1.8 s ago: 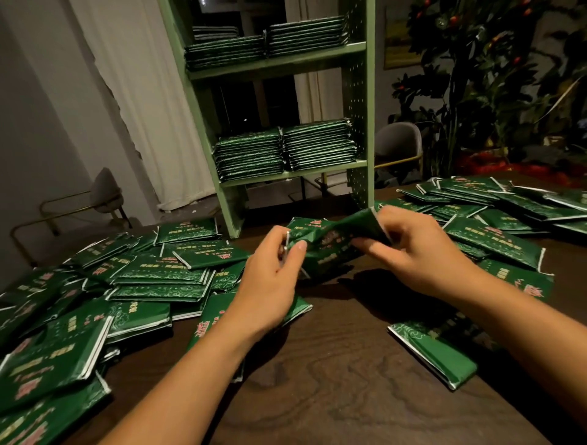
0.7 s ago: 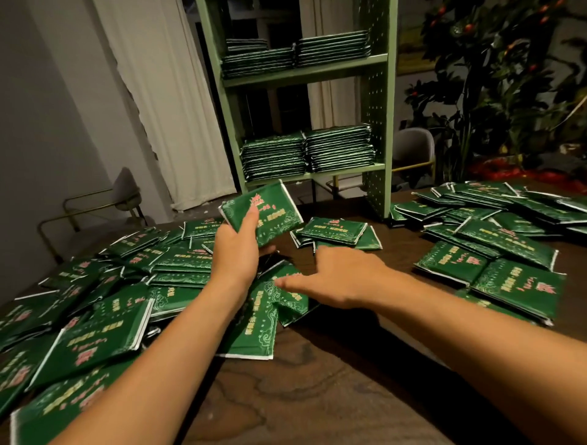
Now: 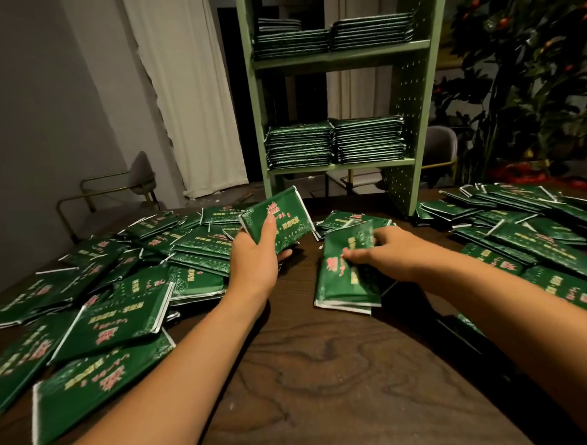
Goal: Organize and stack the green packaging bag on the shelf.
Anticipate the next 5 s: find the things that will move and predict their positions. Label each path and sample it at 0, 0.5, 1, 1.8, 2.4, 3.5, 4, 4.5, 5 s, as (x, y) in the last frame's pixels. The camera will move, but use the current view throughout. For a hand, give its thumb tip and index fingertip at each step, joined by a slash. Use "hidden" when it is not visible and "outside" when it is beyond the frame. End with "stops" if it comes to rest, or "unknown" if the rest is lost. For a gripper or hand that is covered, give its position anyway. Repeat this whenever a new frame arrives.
stack of green packets: (277, 219) (338, 222) (289, 217) (345, 264) (345, 252) (379, 95) outside outside outside
left hand: (270, 212)/(280, 225) (326, 225)/(325, 219) (282, 222)/(275, 219) (304, 220)/(309, 235) (322, 270)/(322, 236) (342, 112)/(340, 88) (342, 12)/(341, 33) outside/(359, 10) (292, 4)/(297, 3)
right hand: (338, 254)/(353, 260) (355, 228)/(351, 224) (370, 225)/(362, 219) (339, 284)/(348, 233) (360, 259)/(362, 204) (387, 125)/(388, 83) (395, 37)/(398, 25) (403, 34)/outside outside

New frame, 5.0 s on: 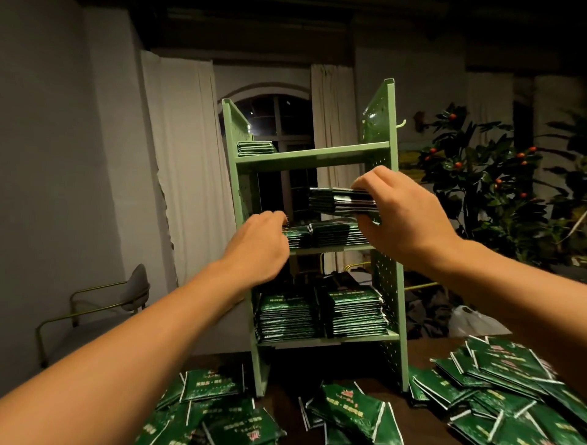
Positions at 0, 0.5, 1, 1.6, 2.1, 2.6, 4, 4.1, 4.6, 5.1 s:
stack of green packets: (341, 202) (310, 206) (302, 215) (294, 216) (303, 214) stops
left hand: (277, 230)/(283, 221) (282, 253)/(290, 224) (281, 258)/(292, 223) (282, 263)/(291, 225) (263, 267)/(269, 227) (164, 337)/(178, 300) outside outside outside outside
right hand: (359, 215)/(356, 191) (316, 210)/(308, 186) (310, 210)/(303, 202) (295, 215)/(301, 225) (290, 222)/(293, 233) (198, 320)/(215, 320) outside outside outside/(291, 433) outside

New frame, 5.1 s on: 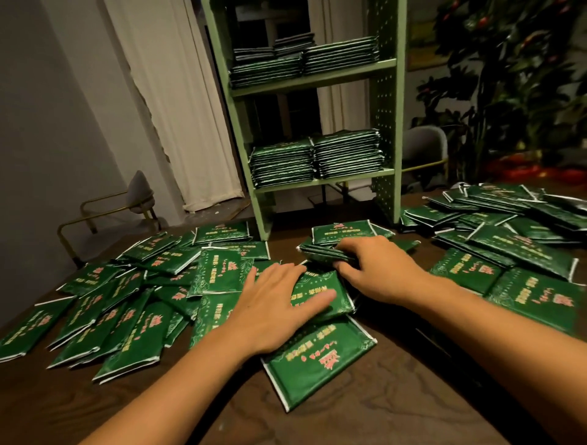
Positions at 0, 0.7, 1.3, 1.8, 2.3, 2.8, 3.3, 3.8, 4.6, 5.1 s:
stack of green packets: (330, 253) (308, 259) (312, 264) (254, 236) (255, 239) (256, 236) (311, 259) (289, 246) (304, 242) (305, 267)
left hand: (330, 291)/(309, 264) (294, 234)/(293, 271) (289, 270)/(279, 241) (238, 233)/(240, 235) (237, 233)/(229, 235) (239, 240)/(234, 231) (302, 250)/(305, 247) (267, 247)/(282, 244) (311, 254)/(298, 238) (295, 269)/(285, 241)
right hand: (334, 262)/(331, 252) (331, 268)/(315, 252) (326, 268)/(328, 240) (332, 248)/(343, 233) (317, 290)/(329, 240) (341, 262)/(333, 222) (337, 256)/(323, 238) (346, 245)/(349, 233) (314, 270)/(321, 273) (322, 275)/(326, 232)

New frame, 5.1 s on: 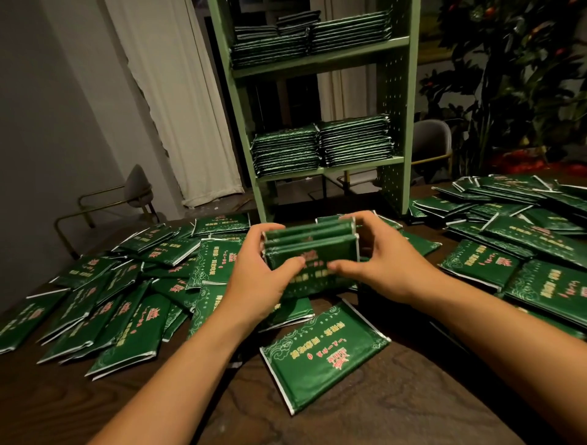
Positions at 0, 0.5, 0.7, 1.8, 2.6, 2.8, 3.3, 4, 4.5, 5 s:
stack of green packets: (311, 257) (317, 263) (316, 262) (328, 131) (356, 20) (365, 13) outside (345, 21) (340, 13) (337, 14)
left hand: (300, 260)/(290, 230) (297, 274)/(292, 239) (298, 277)/(290, 241) (296, 142)/(295, 109) outside/(362, 4) outside (333, 17)/outside (327, 51)/(332, 12) (324, 58)/(333, 14) (323, 63)/(332, 15)
right hand: (329, 266)/(333, 220) (339, 268)/(329, 240) (339, 268)/(328, 241) (355, 106)/(347, 88) (413, 34)/outside (419, 3)/outside outside (354, 4)/outside (349, 4)/(342, 13) outside/(347, 18)

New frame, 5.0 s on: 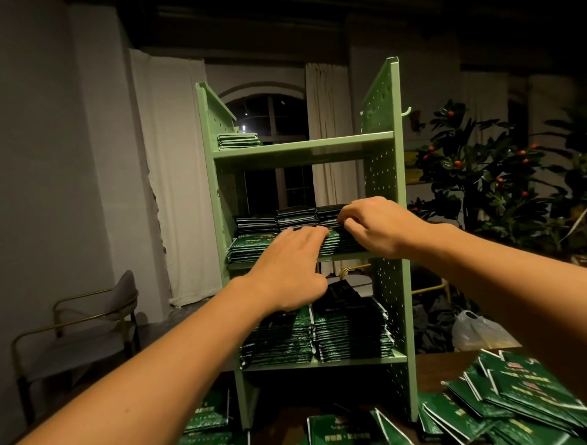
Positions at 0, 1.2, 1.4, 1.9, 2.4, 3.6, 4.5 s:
left hand: (319, 272)/(328, 226) outside outside outside outside outside outside
right hand: (341, 216)/(342, 226) outside outside outside outside outside outside

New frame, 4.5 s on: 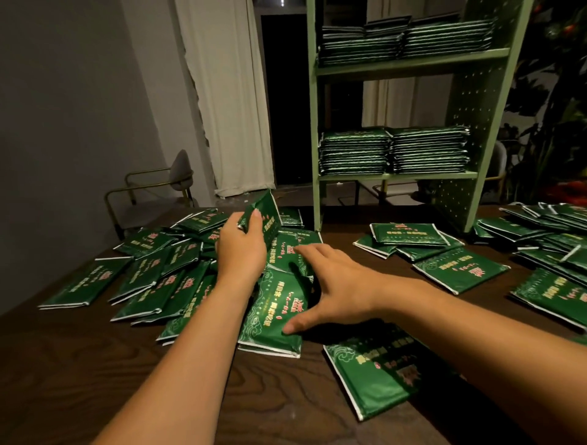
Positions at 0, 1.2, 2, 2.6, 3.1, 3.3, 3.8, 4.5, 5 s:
stack of green packets: (262, 218) (286, 230) (329, 237) (340, 239) (353, 246) (360, 246) (362, 264) (377, 228) (414, 158)
left hand: (254, 206)/(253, 212) (278, 212)/(261, 211) (299, 213)/(311, 225) (335, 246)/(334, 240) (341, 260)/(338, 245) (344, 263)/(329, 250) (342, 269)/(327, 234) (355, 240)/(344, 204) (389, 171)/(378, 128)
right hand: (286, 331)/(293, 243) (351, 249)/(358, 247) (388, 256)/(386, 251) (390, 231)/(378, 204) (372, 244)/(386, 180) (380, 269)/(373, 235) (382, 269)/(377, 231) (400, 234)/(397, 200) (441, 159)/(434, 118)

